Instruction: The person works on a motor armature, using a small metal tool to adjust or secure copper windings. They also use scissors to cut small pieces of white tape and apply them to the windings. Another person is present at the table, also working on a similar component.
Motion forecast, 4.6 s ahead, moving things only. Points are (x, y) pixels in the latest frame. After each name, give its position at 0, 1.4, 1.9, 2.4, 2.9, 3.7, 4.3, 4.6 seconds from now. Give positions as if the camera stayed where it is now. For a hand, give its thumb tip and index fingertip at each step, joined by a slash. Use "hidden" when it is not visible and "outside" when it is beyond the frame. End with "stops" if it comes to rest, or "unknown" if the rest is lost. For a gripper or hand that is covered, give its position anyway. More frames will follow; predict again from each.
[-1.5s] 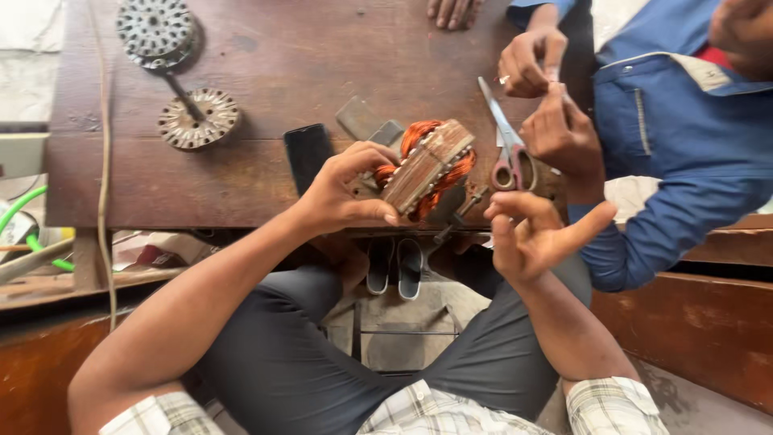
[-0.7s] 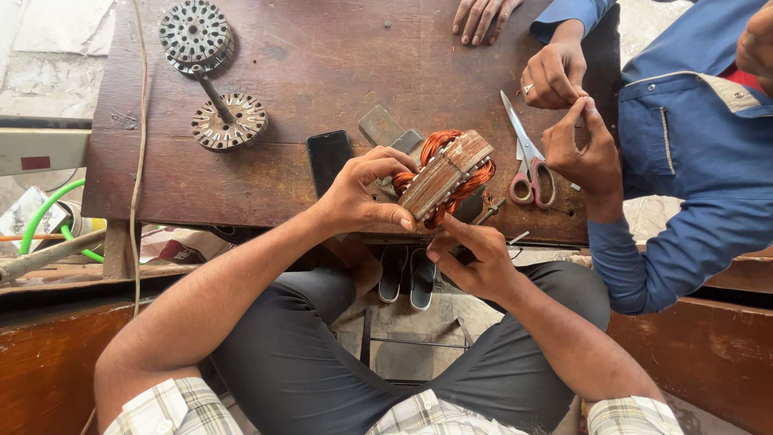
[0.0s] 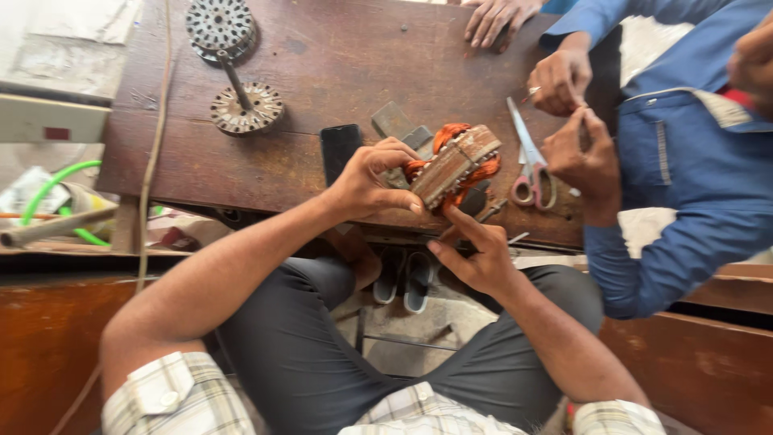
left hand: (417, 216)/(422, 171) (412, 212)/(419, 166) (412, 213)/(420, 165) (410, 212)/(423, 157) (409, 208)/(418, 153) (410, 211)/(421, 153) (413, 212)/(426, 159) (413, 212)/(426, 160)
right hand: (434, 246)/(443, 201) (447, 213)/(448, 201) (439, 215)/(441, 202) (435, 218)/(439, 206) (594, 213)/(618, 133) (433, 236)/(440, 207) (431, 228)/(437, 198) (429, 229)/(436, 203)

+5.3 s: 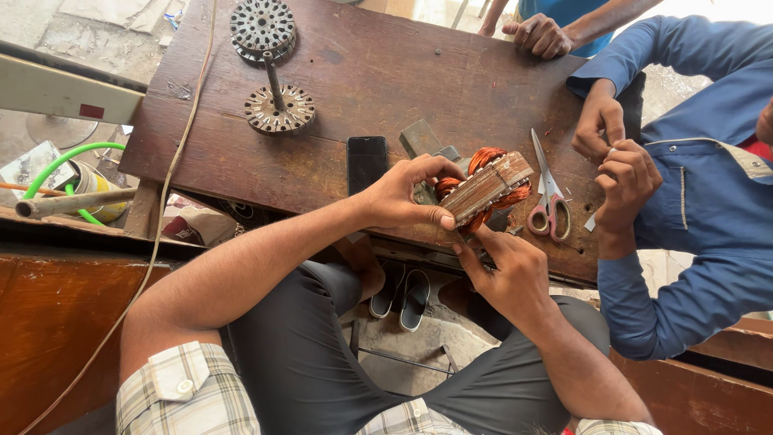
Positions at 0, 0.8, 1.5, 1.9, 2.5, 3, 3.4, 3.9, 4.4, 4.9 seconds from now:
left hand: (449, 231)/(464, 180) (448, 228)/(463, 167) (442, 230)/(449, 143) (444, 237)/(448, 139) (440, 237)/(440, 137) (439, 233)/(447, 144) (443, 211)/(454, 163) (471, 179)/(494, 145) (474, 181)/(494, 158) (478, 176)/(498, 155)
right hand: (458, 248)/(469, 224) (458, 256)/(472, 224) (626, 429)/(578, 248) (552, 353)/(544, 317) (465, 269)/(472, 228) (459, 270)/(463, 222) (467, 265)/(471, 225) (506, 205)/(539, 169) (494, 203)/(512, 174) (501, 202)/(514, 167)

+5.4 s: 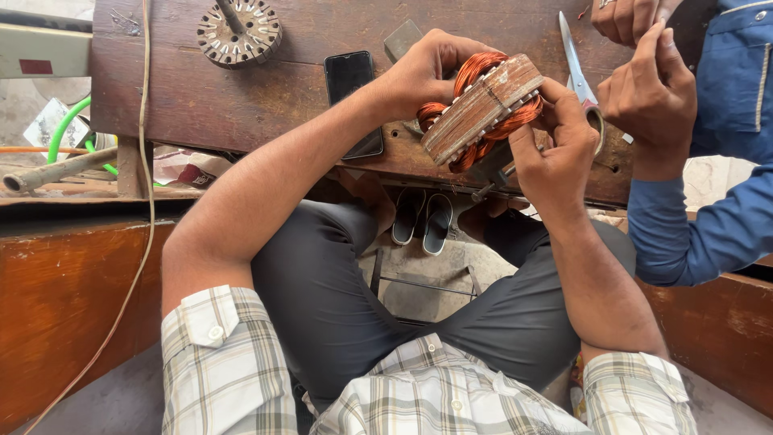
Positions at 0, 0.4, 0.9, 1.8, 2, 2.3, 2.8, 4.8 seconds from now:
left hand: (490, 101)/(511, 65) (482, 98)/(508, 67) (480, 103)/(511, 64) (482, 103)/(513, 61) (484, 101)/(512, 60) (484, 96)/(514, 59) (485, 96)/(517, 58) (506, 89)/(536, 62)
right hand: (516, 113)/(531, 82) (500, 130)/(529, 75) (500, 131)/(527, 79) (631, 140)/outside (626, 138)/outside (621, 132)/outside (603, 137)/outside outside

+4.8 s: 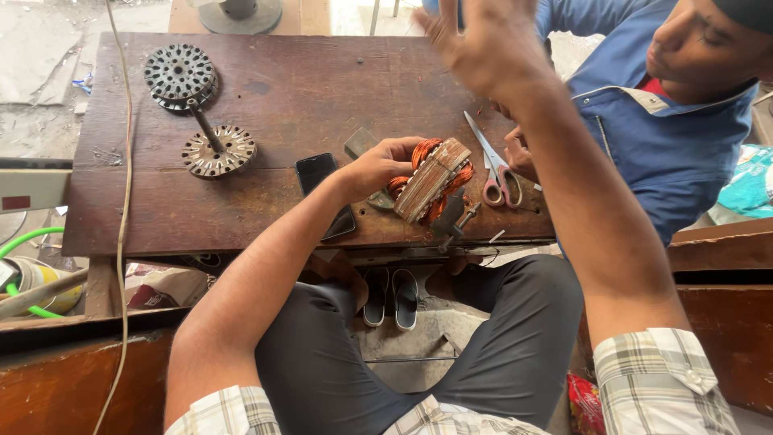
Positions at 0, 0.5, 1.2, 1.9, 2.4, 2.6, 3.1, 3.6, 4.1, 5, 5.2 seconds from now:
left hand: (429, 165)/(445, 145) (427, 169)/(445, 147) (422, 167)/(441, 142) (418, 171)/(433, 145) (421, 169)/(434, 148) (417, 171)/(428, 148) (417, 175)/(431, 148) (415, 174)/(430, 145) (414, 174)/(429, 147) stops
right hand: (413, 43)/outside (513, 25)/(446, 0) (464, 211)/(543, 171) (600, 149)/(560, 97) outside (574, 112)/(551, 93) (444, 198)/(446, 160) (439, 192)/(439, 163) stops

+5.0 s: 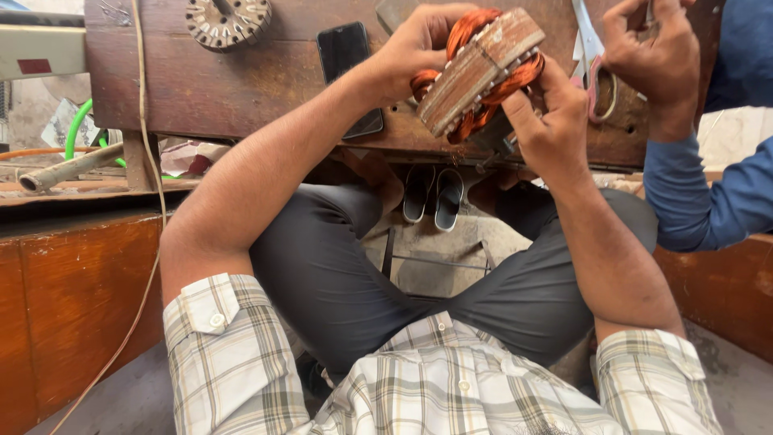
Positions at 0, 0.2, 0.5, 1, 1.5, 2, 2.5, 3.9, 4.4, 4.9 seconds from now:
left hand: (475, 68)/(498, 32) (476, 68)/(498, 30) (476, 64)/(496, 39) (475, 65)/(497, 32) (472, 77)/(501, 27) (472, 74)/(502, 30) (468, 78)/(505, 32) (386, 8)/outside (436, 161)/(435, 146) (429, 182)/(426, 164)
right hand: (505, 89)/(505, 62) (505, 89)/(507, 59) (520, 89)/(523, 46) (519, 90)/(528, 50) (501, 103)/(520, 52) (492, 99)/(513, 53) (482, 115)/(506, 57) (527, 112)/(527, 86) (484, 161)/(483, 133) (441, 192)/(447, 159)

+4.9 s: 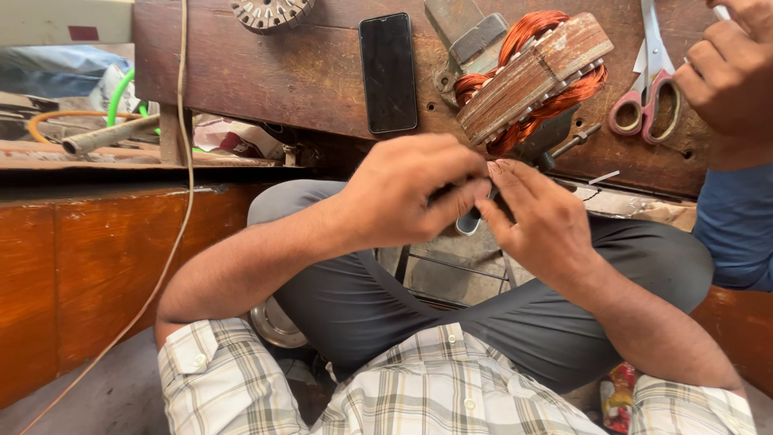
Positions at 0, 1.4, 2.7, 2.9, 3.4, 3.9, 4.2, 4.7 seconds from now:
thin copper wire strand: (489, 167) (499, 188) (510, 162) (514, 164) (525, 153) (538, 140) (562, 163) (540, 184)
left hand: (477, 194)/(476, 174) (471, 204)/(517, 154) (494, 194)/(517, 181) (509, 190)/(519, 201) (458, 322)/(463, 314) (519, 241)/(530, 219) (547, 199)/(558, 188) (548, 189)/(557, 188)
right hand: (483, 201)/(495, 167) (482, 228)/(485, 202) (494, 342)/(482, 318) (465, 381)/(456, 355) (547, 194)/(533, 162) (504, 240)/(504, 228) (569, 175)/(563, 167) (537, 202)/(536, 187)

